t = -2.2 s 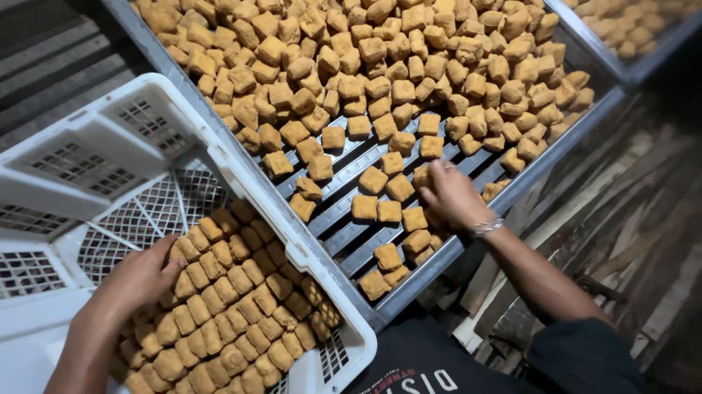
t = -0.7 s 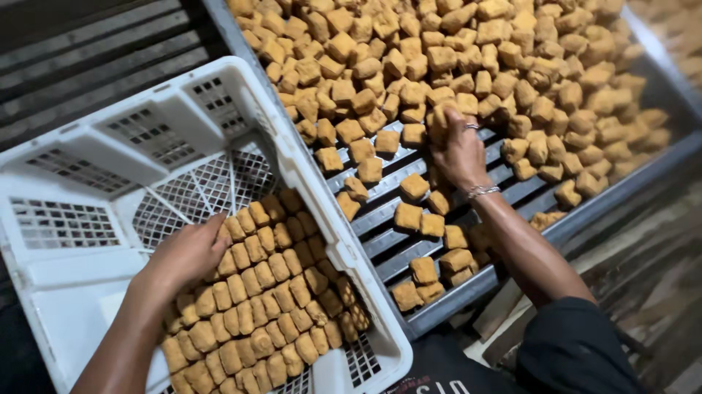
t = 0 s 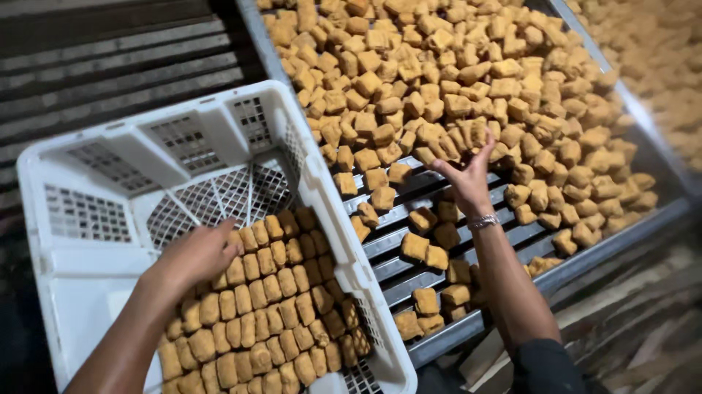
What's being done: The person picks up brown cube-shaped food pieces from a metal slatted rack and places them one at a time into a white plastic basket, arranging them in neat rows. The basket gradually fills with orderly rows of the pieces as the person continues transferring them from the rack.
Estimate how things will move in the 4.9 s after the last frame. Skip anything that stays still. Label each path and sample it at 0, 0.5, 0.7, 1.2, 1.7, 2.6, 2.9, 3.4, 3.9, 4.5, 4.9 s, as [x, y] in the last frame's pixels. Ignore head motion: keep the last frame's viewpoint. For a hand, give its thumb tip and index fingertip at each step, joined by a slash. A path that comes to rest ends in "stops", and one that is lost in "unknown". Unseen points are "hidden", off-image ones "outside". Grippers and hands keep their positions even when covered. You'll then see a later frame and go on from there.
bunch of brown tofu cubes: [455, 143] [140, 199] [165, 255] [204, 248] [194, 255] stops
bunch of brown tofu cubes: hidden hidden hidden hidden hidden [471, 187] [492, 210] [479, 197] [445, 242] [453, 182] [428, 218]
left hand: [238, 246]/[233, 227] [95, 164]/[100, 166] [153, 205]/[151, 216] [205, 230]/[176, 259] [198, 259]/[167, 264] [173, 248]/[156, 225] [174, 249]/[156, 225] [169, 251]/[149, 229] [170, 253]/[151, 229] [179, 246]/[155, 227] [206, 239]/[188, 213]
right hand: [431, 158]/[482, 114] [169, 194]/[174, 186] [189, 251]/[182, 243] [281, 186]/[247, 156] [412, 256]/[404, 219] [471, 184]/[479, 179] [488, 220]/[496, 212] [474, 210]/[482, 192] [450, 262]/[453, 230] [442, 208]/[451, 173] [426, 245]/[428, 211]

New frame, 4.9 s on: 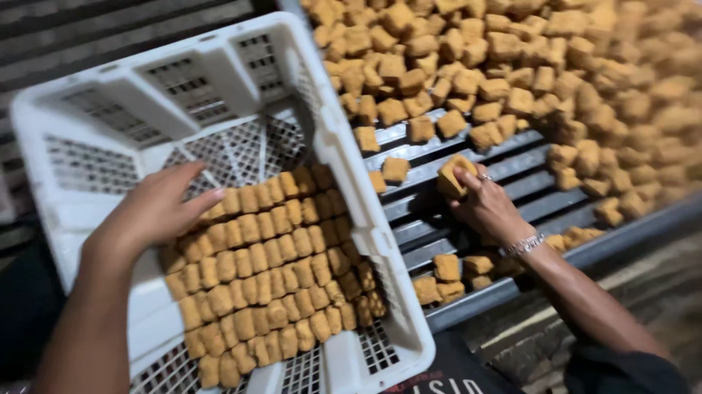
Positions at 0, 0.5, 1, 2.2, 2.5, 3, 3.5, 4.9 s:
bunch of brown tofu cubes: [455, 177] [265, 98] [278, 155] [278, 164] stops
bunch of brown tofu cubes: hidden hidden hidden hidden hidden [486, 137] [545, 192] [493, 154]
left hand: [220, 193]/[202, 164] [217, 146]/[220, 119] [255, 164]/[245, 164] [244, 177]/[240, 159] [242, 175]/[237, 154] [244, 173]/[241, 159] [243, 174]/[238, 155] [243, 177]/[235, 171]
right hand: [450, 206]/[456, 170] [301, 132]/[271, 102] [285, 157]/[262, 142] [379, 219]/[366, 166] [348, 165]/[343, 135] [487, 150]/[483, 127] [531, 201]/[553, 190] [477, 181]/[504, 147]

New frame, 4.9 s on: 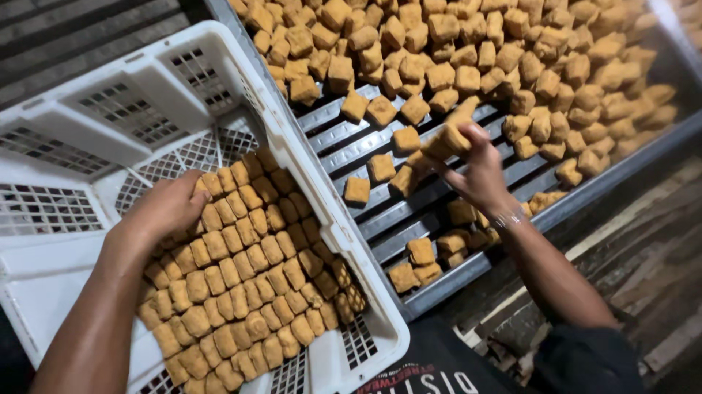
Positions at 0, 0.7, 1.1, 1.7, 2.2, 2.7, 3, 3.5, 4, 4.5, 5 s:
bunch of brown tofu cubes: [448, 134] [394, 110] [398, 79] [261, 149] [152, 205] [168, 204] stops
bunch of brown tofu cubes: hidden hidden hidden hidden hidden hidden hidden hidden [494, 192] [538, 162] [519, 126]
left hand: [206, 193]/[198, 189] [200, 186]/[181, 168] [144, 143]/[131, 138] [118, 151]/[117, 164] [161, 189]/[155, 211] [176, 181]/[154, 201] [184, 187]/[152, 200] [158, 190]/[134, 184] [165, 195]/[136, 178] [165, 191]/[135, 169] [162, 193]/[137, 169]
right hand: [439, 162]/[459, 125] [391, 137]/[419, 91] [385, 106]/[408, 60] [167, 205]/[157, 201] [247, 51]/[220, 17] [416, 159]/[415, 123] [482, 132]/[508, 101] [535, 149]/[538, 139] [494, 201]/[501, 181] [514, 176]/[536, 159] [515, 132]/[533, 110]

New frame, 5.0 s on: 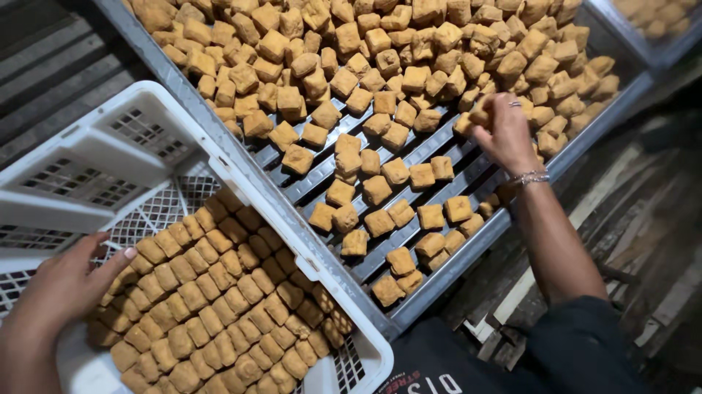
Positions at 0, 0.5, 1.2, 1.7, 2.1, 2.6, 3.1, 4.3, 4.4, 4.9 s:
bunch of brown tofu cubes: [474, 117] [441, 159] [430, 146] [425, 166] [401, 159] [393, 113] [167, 189] [191, 192] stops
bunch of brown tofu cubes: hidden hidden hidden hidden hidden hidden hidden [354, 215] [367, 195] [420, 166]
left hand: [132, 250]/[104, 231] [139, 249]/[106, 233] [142, 248]/[111, 232] [149, 248]/[119, 232] [154, 247]/[128, 230] [154, 225]/[133, 213] [133, 195]/[144, 178] [167, 215]/[162, 201] [169, 213]/[154, 197] [172, 212]/[157, 201]
right hand: [472, 123]/[483, 101] [447, 183]/[440, 148] [423, 178]/[431, 130] [426, 191]/[425, 147] [398, 169]/[400, 152] [385, 150]/[400, 72] [174, 190]/[144, 197] [361, 219]/[349, 206] [371, 218]/[369, 194] [414, 171]/[422, 159]

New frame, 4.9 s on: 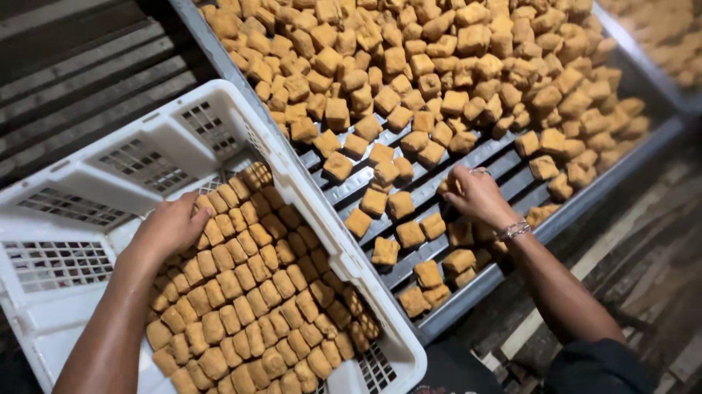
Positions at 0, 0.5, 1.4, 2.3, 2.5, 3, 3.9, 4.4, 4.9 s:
bunch of brown tofu cubes: [450, 187] [407, 142] [381, 141] [336, 151] [351, 133] [351, 131] [148, 163] [127, 238] [159, 222]
left hand: [215, 205]/[200, 194] [211, 210]/[201, 195] [215, 207]/[202, 198] [213, 207]/[198, 197] [208, 208]/[194, 198] [207, 205]/[190, 198] [43, 140]/[59, 158] [129, 198]/[134, 202] [156, 217]/[148, 219]
right hand: [443, 192]/[452, 181] [406, 152]/[407, 135] [379, 159]/[380, 124] [341, 180]/[335, 137] [336, 159]/[363, 103] [342, 156]/[366, 100] [162, 142]/[170, 160] [140, 240]/[138, 240] [340, 103]/[320, 74]

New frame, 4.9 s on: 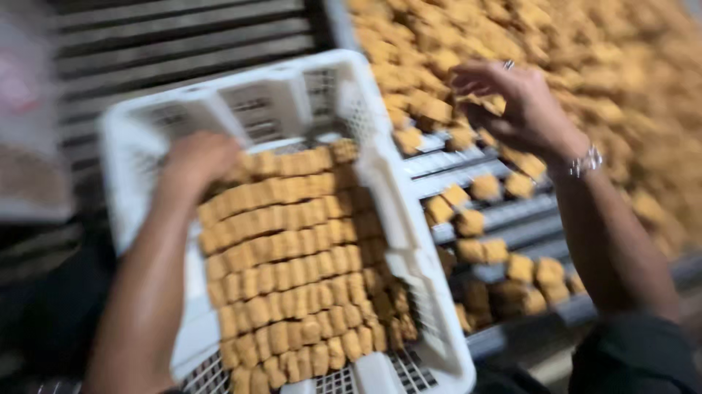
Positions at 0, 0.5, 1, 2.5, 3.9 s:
bunch of brown tofu cubes: [244, 167] [231, 174] stops
bunch of brown tofu cubes: hidden [561, 187] [539, 192] [531, 143] [529, 128]
left hand: [238, 163]/[228, 162] [255, 181]/[247, 171] [258, 167]/[248, 158] [263, 171]/[250, 148] [261, 172]/[249, 151]
right hand: [460, 108]/[453, 75] [559, 193]/[557, 172] [532, 208]/[540, 189] [506, 154]/[542, 117] [502, 143]/[539, 110]

